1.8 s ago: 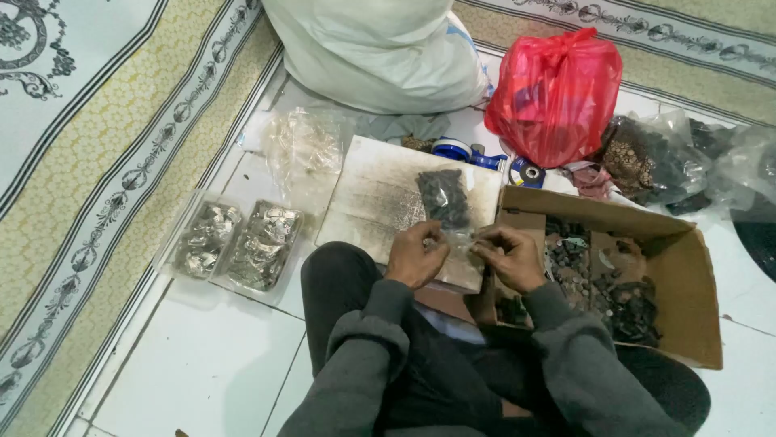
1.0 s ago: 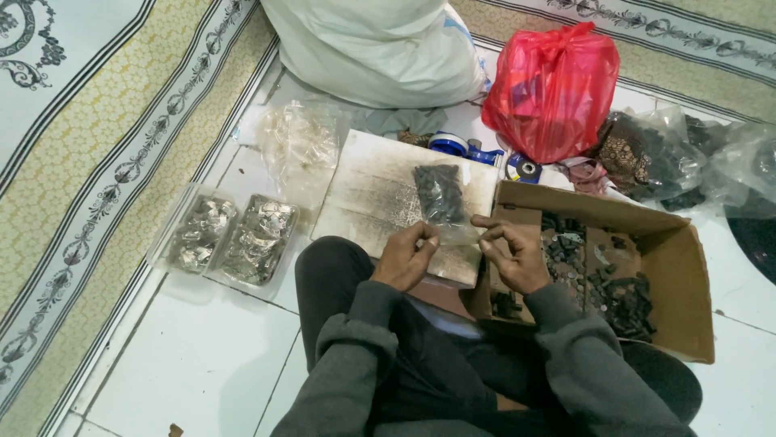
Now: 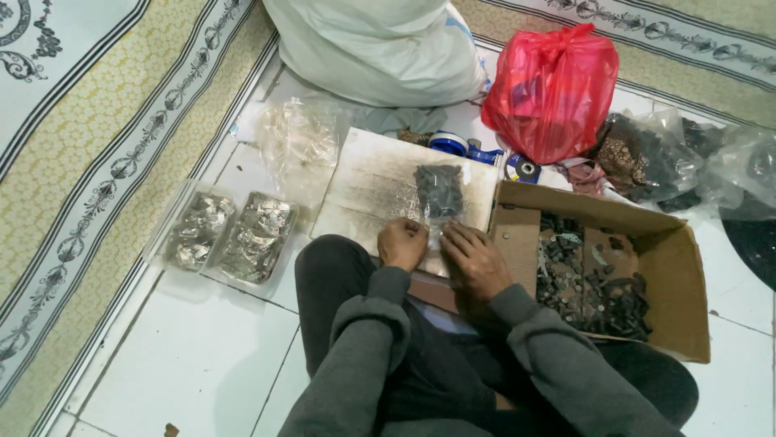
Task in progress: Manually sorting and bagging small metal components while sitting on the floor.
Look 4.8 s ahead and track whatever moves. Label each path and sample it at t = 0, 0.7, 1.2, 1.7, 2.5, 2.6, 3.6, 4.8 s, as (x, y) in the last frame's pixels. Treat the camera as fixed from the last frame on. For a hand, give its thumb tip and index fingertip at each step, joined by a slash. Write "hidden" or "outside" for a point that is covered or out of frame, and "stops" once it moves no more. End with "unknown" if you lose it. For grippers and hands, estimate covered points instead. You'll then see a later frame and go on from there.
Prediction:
clear plastic bag of dark metal parts: (439, 198) (439, 199) (441, 216) (441, 212) (441, 215) (439, 217) (442, 217) (455, 217)
left hand: (419, 228)/(417, 229) (431, 239)/(435, 240) (438, 247)/(440, 246) (433, 238)/(425, 232) (426, 219)/(420, 226) (421, 216)/(416, 222) (423, 217)/(415, 224) (462, 237)/(415, 201)
right hand: (445, 268)/(438, 241) (449, 246)/(446, 237) (468, 248)/(463, 238) (464, 233)/(468, 206) (464, 219)/(467, 204) (461, 220)/(467, 208) (475, 219)/(480, 210) (468, 222)/(461, 206)

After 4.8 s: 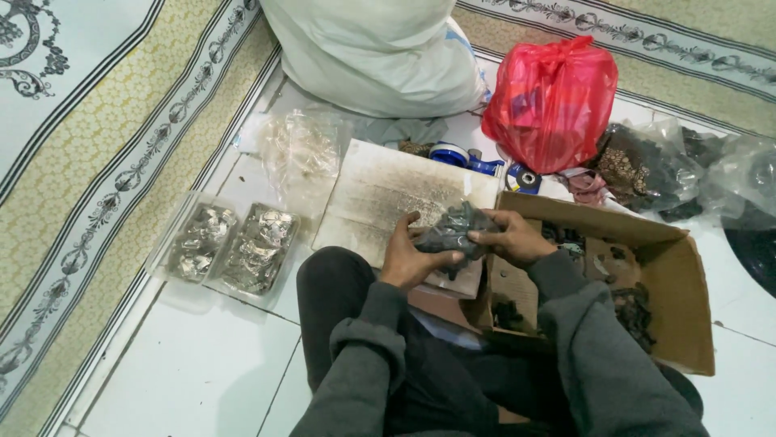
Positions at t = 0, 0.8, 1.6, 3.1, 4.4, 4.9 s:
clear plastic bag of dark metal parts: (455, 232) (465, 241) (439, 229) (446, 243) stops
left hand: (462, 253)/(415, 216) (463, 235)/(462, 231) (432, 220)/(417, 223) (460, 154)/(458, 148) (512, 179)/(498, 168) (514, 171)/(514, 155)
right hand: (468, 237)/(460, 220) (449, 227)/(467, 210) (446, 216)/(464, 217) (492, 163)/(493, 169) (504, 185)/(511, 189) (537, 184)/(533, 174)

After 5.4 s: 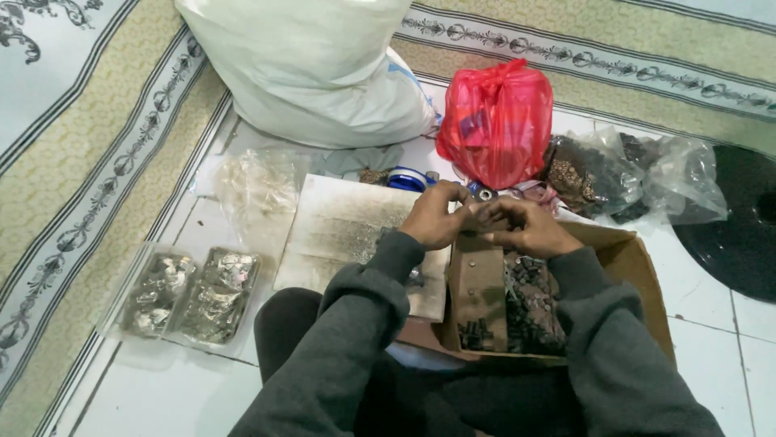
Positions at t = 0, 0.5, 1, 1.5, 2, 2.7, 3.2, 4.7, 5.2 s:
clear plastic bag of dark metal parts: (410, 269) (410, 269) (400, 255) (399, 257) (409, 235) (404, 255) stops
left hand: (477, 206)/(473, 207) (457, 209)/(456, 211) (388, 226)/(373, 215) (397, 246)/(378, 235) (397, 244)/(397, 218) (391, 280)/(380, 267) (394, 267)/(385, 263) (388, 259)/(382, 260) (387, 260)/(381, 260)
right hand: (484, 240)/(481, 220) (484, 247)/(470, 226) (451, 229)/(455, 223) (411, 237)/(431, 214) (419, 243)/(433, 190) (420, 274)/(443, 229) (426, 273)/(447, 230) (407, 271)/(412, 266) (403, 257)/(410, 250)

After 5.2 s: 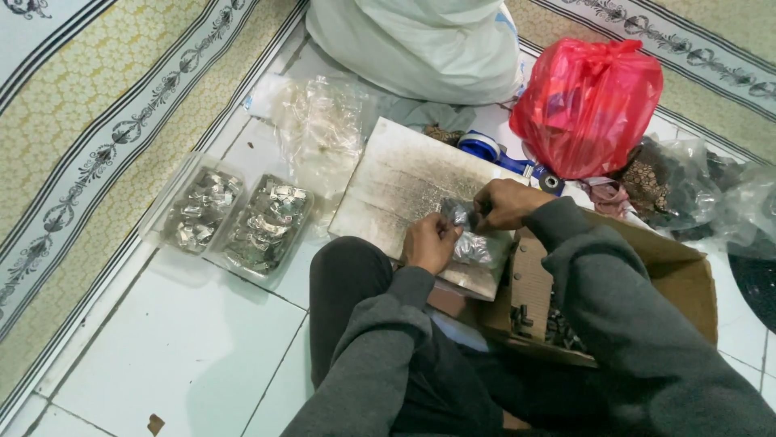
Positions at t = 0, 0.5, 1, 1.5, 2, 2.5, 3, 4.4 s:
left hand: (456, 229)/(448, 228) (455, 230)/(447, 230) (467, 241)/(447, 228) (466, 244)/(446, 231) (465, 244)/(446, 230) (468, 243)/(447, 230) (454, 225)/(446, 225) (461, 232)/(451, 227)
right hand: (473, 230)/(479, 223) (475, 232)/(477, 223) (477, 227)/(483, 220) (470, 229)/(488, 236) (480, 223)/(485, 222) (476, 226)/(488, 220) (493, 240)/(497, 220) (485, 238)/(488, 222)

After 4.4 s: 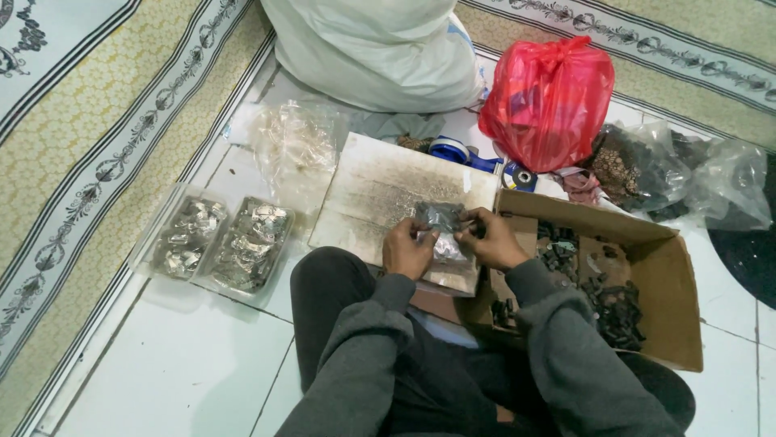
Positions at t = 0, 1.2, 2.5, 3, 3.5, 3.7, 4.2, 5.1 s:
left hand: (435, 234)/(425, 230) (444, 239)/(446, 231) (437, 236)/(427, 224) (426, 228)/(419, 227) (446, 234)/(435, 201) (440, 256)/(434, 207) (410, 228)/(388, 208) (430, 235)/(409, 219)
right hand: (460, 237)/(461, 221) (455, 230)/(449, 217) (457, 223)/(453, 194) (450, 219)/(464, 200) (454, 209)/(442, 191) (442, 221)/(446, 190) (435, 237)/(443, 210) (450, 236)/(450, 229)

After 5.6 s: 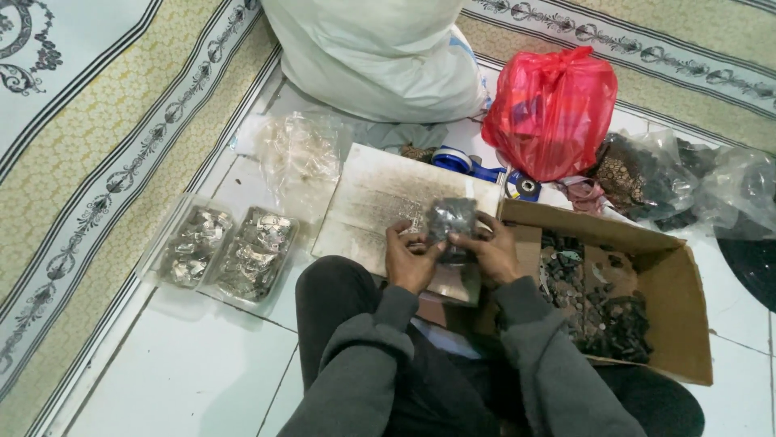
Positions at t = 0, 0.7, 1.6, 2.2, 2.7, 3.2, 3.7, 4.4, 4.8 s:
clear plastic bag of dark metal parts: (451, 227) (481, 239) (468, 238) (447, 237) (363, 210) (213, 233) (186, 230) (197, 223) (193, 220)
left hand: (442, 244)/(407, 224) (485, 252)/(473, 230) (470, 261)/(456, 222) (449, 269)/(433, 222) (369, 258)/(344, 208) (208, 255)/(190, 247) (188, 250)/(162, 257) (201, 239)/(179, 244) (192, 238)/(171, 234)
right hand: (453, 239)/(478, 212) (483, 250)/(490, 219) (485, 232)/(485, 212) (468, 219)/(468, 203) (400, 190)/(402, 184) (240, 216)/(251, 195) (218, 228)/(217, 205) (225, 226)/(220, 206) (214, 237)/(207, 209)

